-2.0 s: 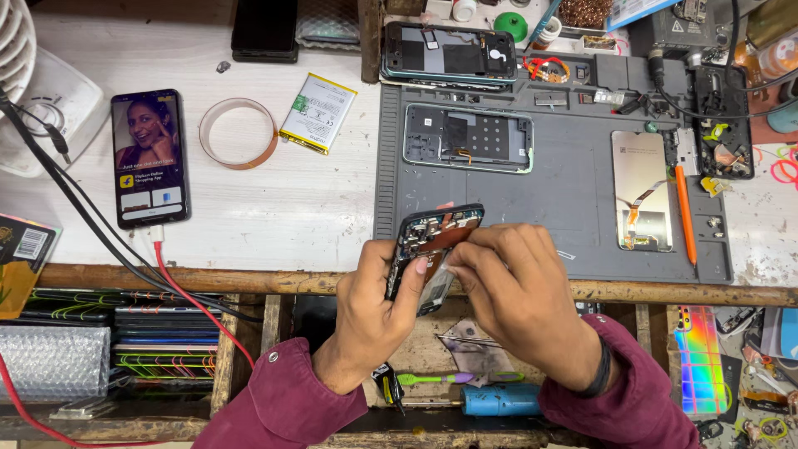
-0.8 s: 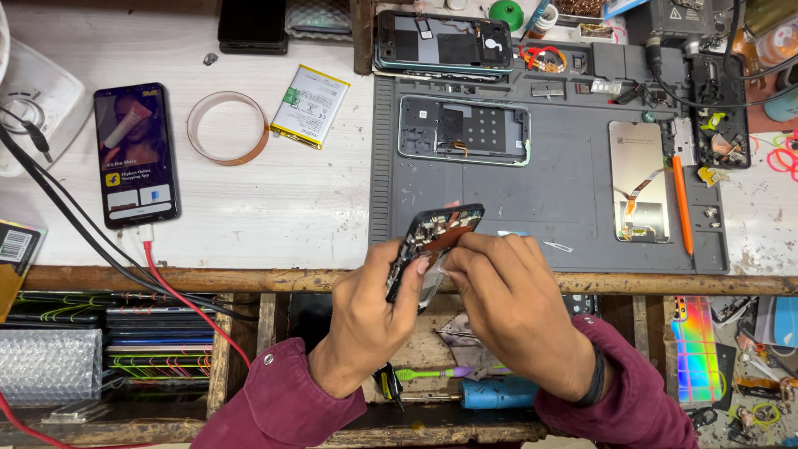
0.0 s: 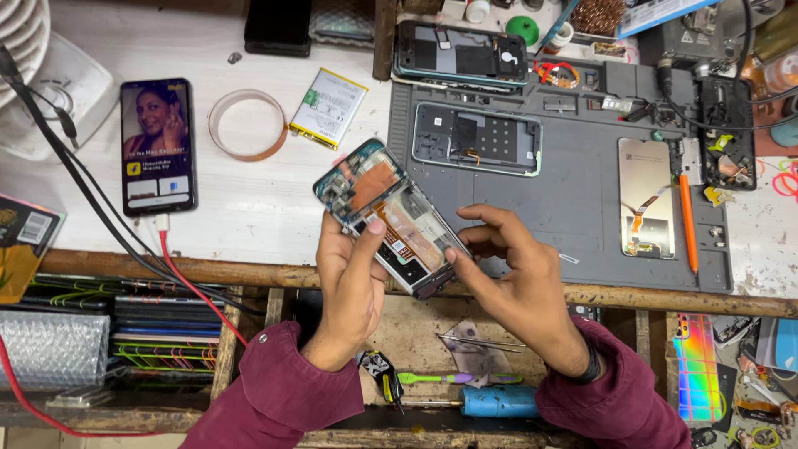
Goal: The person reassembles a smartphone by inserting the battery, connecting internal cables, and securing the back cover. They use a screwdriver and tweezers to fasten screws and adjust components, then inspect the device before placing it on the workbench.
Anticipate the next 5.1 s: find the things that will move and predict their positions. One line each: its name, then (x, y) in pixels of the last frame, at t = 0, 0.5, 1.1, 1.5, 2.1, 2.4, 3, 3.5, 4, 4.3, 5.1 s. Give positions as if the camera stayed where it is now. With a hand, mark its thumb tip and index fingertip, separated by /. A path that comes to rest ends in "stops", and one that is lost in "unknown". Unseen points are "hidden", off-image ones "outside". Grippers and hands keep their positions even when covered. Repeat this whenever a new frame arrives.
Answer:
opened phone body with circuit board: (391, 218) (392, 229) (447, 305) (441, 290) (442, 292) (441, 293) (439, 299) (435, 299) (438, 296) (442, 296) (431, 283)
left hand: (375, 225)/(360, 185) (425, 250)/(409, 217) (448, 279)/(456, 269) (442, 264)/(452, 247) (439, 265)/(450, 247) (440, 267)/(452, 254) (440, 268)/(455, 251) (439, 262)/(451, 248) (444, 267)/(452, 255) (441, 265)/(451, 253) (423, 249)/(431, 240)
right hand: (455, 255)/(468, 211) (467, 246)/(465, 233) (464, 262)/(464, 243) (476, 263)/(480, 217) (478, 266)/(455, 219) (474, 259)/(492, 237) (482, 277)/(441, 260) (470, 261)/(448, 239) (464, 264)/(447, 232) (470, 259)/(471, 219) (461, 279)/(461, 263)

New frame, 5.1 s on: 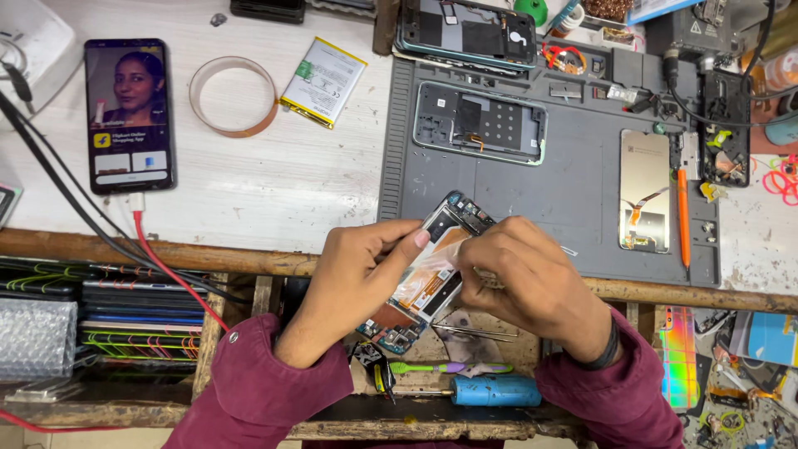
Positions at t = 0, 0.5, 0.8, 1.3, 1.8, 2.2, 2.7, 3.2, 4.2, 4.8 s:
opened phone body with circuit board: (430, 274) (421, 284) (419, 285) (408, 288) (408, 281) (406, 275) (415, 271) (435, 214) (246, 136) (411, 190)
silver battery with yellow edges: (323, 81) (323, 81) (323, 81) (323, 81) (323, 81) (323, 81) (323, 81) (323, 81) (304, 58) (501, 192)
left hand: (422, 238)/(429, 228) (427, 243)/(439, 236) (432, 246)/(441, 239) (425, 242)/(440, 241) (415, 235)/(433, 238) (409, 232)/(424, 234) (400, 212)/(431, 227) (428, 242)/(435, 221) (250, 175)/(238, 135) (397, 216)/(404, 180)
right hand: (462, 271)/(466, 255) (471, 313)/(460, 291) (445, 307)/(448, 278) (447, 336)/(445, 308) (460, 320)/(437, 304) (461, 317)/(439, 296) (455, 307)/(431, 284) (448, 275)/(432, 247) (344, 82)/(288, 59) (511, 204)/(532, 153)

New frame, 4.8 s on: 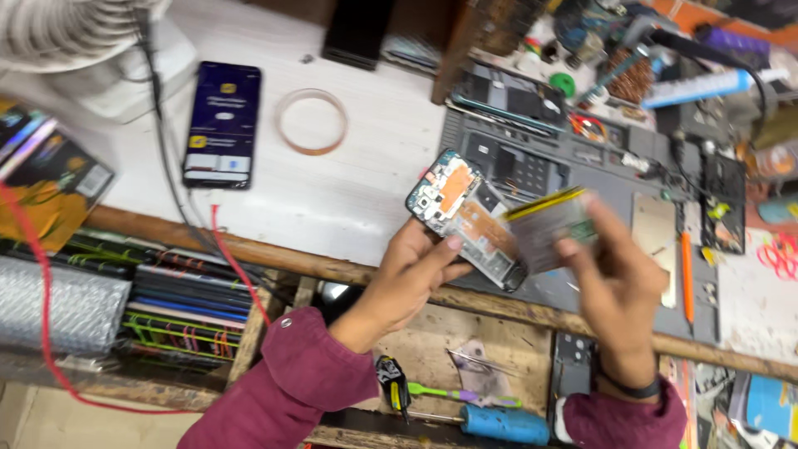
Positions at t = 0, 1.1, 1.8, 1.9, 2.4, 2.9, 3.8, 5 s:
opened phone body with circuit board: (469, 220) (473, 228) (472, 225) (472, 225) (474, 232) (489, 270) (485, 279) (484, 282)
silver battery with yellow edges: (551, 229) (507, 249) (499, 242) (499, 242) (489, 254) (497, 291) (489, 299) (488, 299)
left hand: (455, 240)/(461, 211) (463, 256)/(476, 226) (452, 244)/(472, 224) (453, 246)/(476, 227) (461, 248)/(461, 198) (491, 282)/(494, 215) (490, 285)/(496, 236) (486, 286)/(493, 246)
right hand: (561, 240)/(585, 197) (522, 266)/(533, 219) (507, 255)/(533, 218) (507, 254)/(529, 217) (495, 266)/(523, 230) (518, 263)/(523, 241) (520, 259)/(512, 257) (531, 239)/(514, 228)

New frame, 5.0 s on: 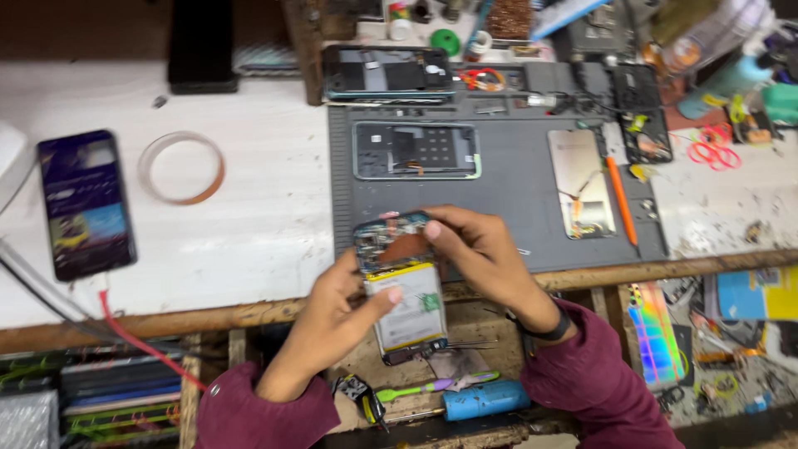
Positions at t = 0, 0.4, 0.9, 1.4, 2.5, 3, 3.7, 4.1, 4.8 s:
opened phone body with circuit board: (400, 287) (383, 251) (394, 241) (333, 223) (321, 234) (436, 236) (443, 235) (441, 237) (442, 248)
silver battery with yellow edges: (405, 306) (393, 267) (403, 257) (349, 232) (338, 238) (450, 237) (453, 235) (451, 237) (451, 245)
flat black and orange box: hidden outside outside hidden (434, 250) (429, 256) stops
left hand: (401, 292)/(401, 246) (363, 259)/(351, 218) (366, 249)/(350, 206) (316, 239)/(288, 204) (315, 248)/(288, 218) (376, 262)/(352, 212) (399, 294)/(373, 210) (384, 287)/(371, 224) (381, 290)/(367, 222)
right hand: (434, 228)/(419, 220) (597, 155)/(562, 175) outside (758, 212)/(766, 197) (438, 280)/(436, 248) (477, 273)/(476, 202) (484, 280)/(472, 207) stops

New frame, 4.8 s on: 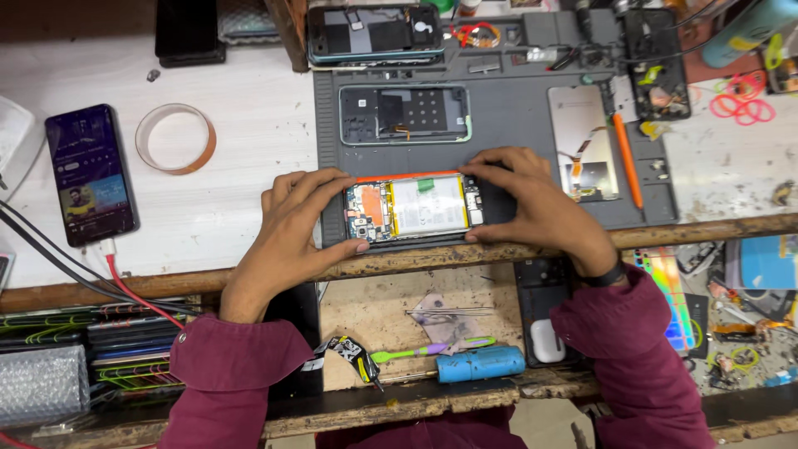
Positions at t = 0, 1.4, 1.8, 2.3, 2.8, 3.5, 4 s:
opened phone body with circuit board: (414, 208) (399, 224) stops
silver battery with yellow edges: (428, 206) (416, 218) stops
phone mid-frame with pale green rim: (405, 115) (402, 98) (382, 169) (406, 234) (408, 229) (393, 230) (392, 231)
left hand: (365, 253)/(350, 185) (327, 193)/(316, 161) (349, 253)/(277, 135) (380, 290)/(355, 195) (380, 276)/(355, 194) (381, 279)/(363, 202) (383, 277)/(380, 219)
right hand: (474, 248)/(465, 171) (466, 137)/(456, 121) (467, 201)/(450, 188) (433, 277)/(408, 243) (432, 269)/(411, 247) (423, 267)/(393, 244) (428, 265)/(401, 243)

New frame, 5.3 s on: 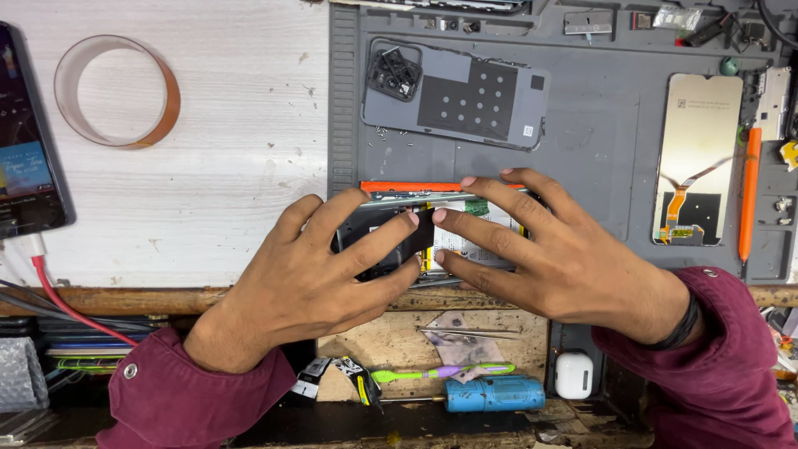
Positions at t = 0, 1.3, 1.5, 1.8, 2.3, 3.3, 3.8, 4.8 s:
phone mid-frame with pale green rim: (434, 237) (455, 241) (455, 242) (455, 245) (455, 247) (457, 244) (456, 247) (460, 238)
left hand: (398, 289)/(413, 266) (406, 298)/(421, 212) (409, 298)/(419, 208) (405, 303)/(417, 220) (405, 292)/(404, 210) (402, 299)/(401, 214) (404, 292)/(402, 210) (459, 288)/(474, 230)
right hand: (482, 277)/(450, 256) (525, 293)/(552, 193) (527, 289)/(549, 187) (528, 292)/(543, 199) (524, 296)/(540, 199) (531, 282)/(538, 209) (533, 277)/(537, 219) (532, 286)/(537, 217)

